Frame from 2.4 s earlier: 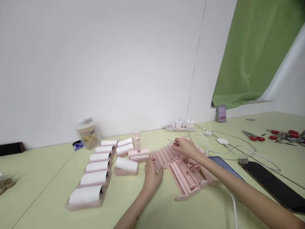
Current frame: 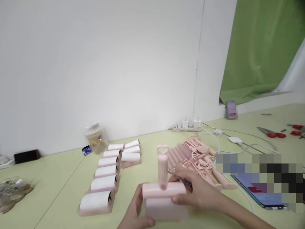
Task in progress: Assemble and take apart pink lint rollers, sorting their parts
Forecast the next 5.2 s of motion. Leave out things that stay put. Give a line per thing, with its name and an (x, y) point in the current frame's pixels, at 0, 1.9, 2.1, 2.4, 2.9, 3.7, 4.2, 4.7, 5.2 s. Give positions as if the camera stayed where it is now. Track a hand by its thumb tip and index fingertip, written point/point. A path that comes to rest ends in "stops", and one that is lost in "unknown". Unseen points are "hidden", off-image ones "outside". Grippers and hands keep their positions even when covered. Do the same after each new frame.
small clear-handled screwdriver: (183, 181) hidden (168, 219) (166, 197) (172, 198) (162, 181) outside (187, 163) (176, 218)
pink lint roller frame: (164, 190) hidden (166, 210) (169, 226) (169, 226) (169, 226) (169, 226) (169, 226) (166, 210)
translucent pink handle tube: (163, 172) hidden (180, 228) outside outside outside outside outside hidden
pink handle cap with hanging loop: (163, 151) hidden (206, 218) (208, 220) (210, 223) (213, 226) (213, 226) (213, 226) hidden
white lint roll: (164, 206) hidden (151, 226) (140, 216) (151, 197) (133, 187) (113, 182) (156, 178) (134, 165)
clear pink roller cover: (165, 214) (145, 185) (145, 185) (145, 185) (145, 185) (145, 185) (145, 185) (158, 186) (139, 171)
round pink end cap: hidden hidden (150, 210) (139, 201) (151, 184) outside (137, 228) hidden hidden

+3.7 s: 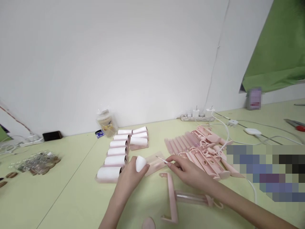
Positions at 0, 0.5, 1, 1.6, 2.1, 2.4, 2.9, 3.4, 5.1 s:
small clear-handled screwdriver: (168, 162) (146, 202) (194, 148) (177, 193) (208, 178) (237, 165) (208, 169) hidden hidden
pink lint roller frame: (172, 197) (172, 197) (172, 197) (169, 186) (173, 178) (175, 173) (178, 168) (184, 158) (185, 166)
translucent pink handle tube: (191, 198) (191, 198) (191, 198) hidden hidden hidden hidden hidden (162, 167)
pink handle cap with hanging loop: (214, 202) (214, 202) (214, 202) hidden hidden hidden hidden hidden (220, 143)
white lint roll: (140, 164) (123, 158) (162, 159) (141, 148) (137, 149) stops
clear pink roller cover: (154, 163) (154, 163) (163, 166) (146, 153) (138, 154) stops
round pink end cap: (149, 223) (144, 195) hidden hidden hidden hidden hidden hidden hidden
left hand: (147, 162)/(141, 164) (127, 154)/(119, 150) (162, 163)/(159, 151) (147, 151)/(144, 145) unknown
right hand: (168, 165)/(166, 167) (151, 204)/(149, 196) (185, 150)/(181, 146) (187, 203)/(186, 194) unknown

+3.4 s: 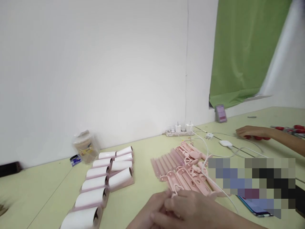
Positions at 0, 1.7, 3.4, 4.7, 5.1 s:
small clear-handled screwdriver: hidden hidden (211, 141) hidden (166, 148)
pink lint roller frame: (170, 184) (173, 192) stops
translucent pink handle tube: hidden (145, 204) (149, 164) stops
white lint roll: (80, 219) (80, 219) (80, 219) (80, 219) (101, 227)
left hand: (167, 184)/(175, 201) (149, 187)/(149, 182) unknown
right hand: (167, 223)/(167, 218) (204, 170)/(193, 160) (213, 150)/(207, 144) (161, 158)/(157, 158) unknown

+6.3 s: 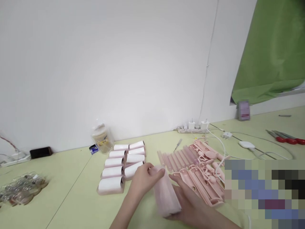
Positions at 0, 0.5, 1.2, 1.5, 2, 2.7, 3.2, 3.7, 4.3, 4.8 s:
white lint roll: (166, 194) (180, 184) (162, 206) (158, 228) outside outside outside (143, 196) (145, 207) (122, 204)
clear pink roller cover: (164, 193) (156, 181) (148, 194) stops
round pink end cap: hidden (173, 186) (175, 195) (176, 200) outside outside outside (127, 198) (128, 209) (102, 209)
round pink end cap: hidden (154, 161) (154, 161) (154, 161) (154, 161) (154, 161) (156, 172) (161, 193) (162, 205) (142, 200)
pink lint roller frame: (189, 183) (189, 183) (189, 183) (189, 183) (189, 183) (189, 183) (189, 183) (189, 183) (189, 183) (189, 192)
left hand: (162, 170)/(155, 174) (144, 171)/(145, 163) (160, 216)/(158, 188) outside/(164, 215) outside/(166, 216) outside/(170, 221) (130, 218)/(142, 219) (136, 192)/(144, 182) (135, 203)/(149, 192) (109, 203)/(132, 187)
right hand: (169, 177)/(162, 188) (176, 178)/(171, 177) outside/(157, 196) (174, 204)/(171, 196) (156, 228)/(154, 222) (163, 212)/(150, 202) (150, 165)/(150, 163) (161, 188)/(156, 189) (161, 195)/(160, 186) (176, 179)/(173, 177)

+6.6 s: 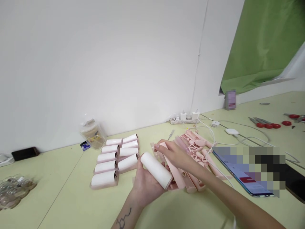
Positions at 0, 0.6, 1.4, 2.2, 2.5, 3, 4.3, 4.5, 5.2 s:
white lint roll: (156, 170) (155, 167) (139, 200) (152, 209) (152, 211) (155, 220) outside (148, 227) (142, 196)
clear pink roller cover: (140, 188) (140, 188) (140, 188) (140, 188) (140, 188) (140, 188) (140, 188) (140, 188) (144, 194)
round pink end cap: (169, 183) (163, 183) (142, 223) outside outside hidden hidden hidden hidden
pink lint roller frame: (173, 168) (168, 166) (173, 203) (168, 214) (169, 216) (171, 219) (172, 227) (163, 220) (152, 183)
left hand: (149, 154)/(164, 159) (150, 154)/(166, 158) (138, 184)/(141, 184) (148, 192)/(156, 193) (149, 194)/(159, 198) (169, 221)/(153, 187) unknown
right hand: (155, 145)/(156, 152) (154, 145)/(153, 151) (163, 170)/(155, 176) (159, 177)/(152, 174) (159, 177)/(153, 177) (160, 185)/(154, 188) outside outside (153, 207)/(148, 184)

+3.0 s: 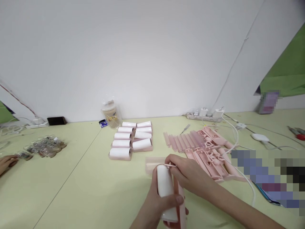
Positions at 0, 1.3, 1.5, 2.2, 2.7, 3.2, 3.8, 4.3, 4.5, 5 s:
translucent pink handle tube: (167, 139) (167, 139) (167, 139) (167, 139) (167, 139) (167, 139) (163, 133) (167, 159) stops
white lint roll: (167, 192) (167, 201) (161, 195) (158, 171) (158, 172) (162, 177) (163, 178) (166, 177) stops
clear pink roller cover: (153, 165) (153, 165) (153, 165) (156, 171) (158, 175) (162, 180) (163, 180) (166, 180) stops
pink lint roller frame: (180, 196) (181, 203) (174, 195) (167, 164) (157, 165) (162, 170) stops
right hand: (175, 167)/(168, 168) (187, 213)/(186, 213) (179, 211)/(184, 206) (168, 182)/(164, 163) (163, 168)/(158, 162) (190, 137)/(186, 137) (161, 133)/(163, 131) (165, 158)/(164, 153) (167, 162)/(165, 157) (165, 163)/(161, 162)

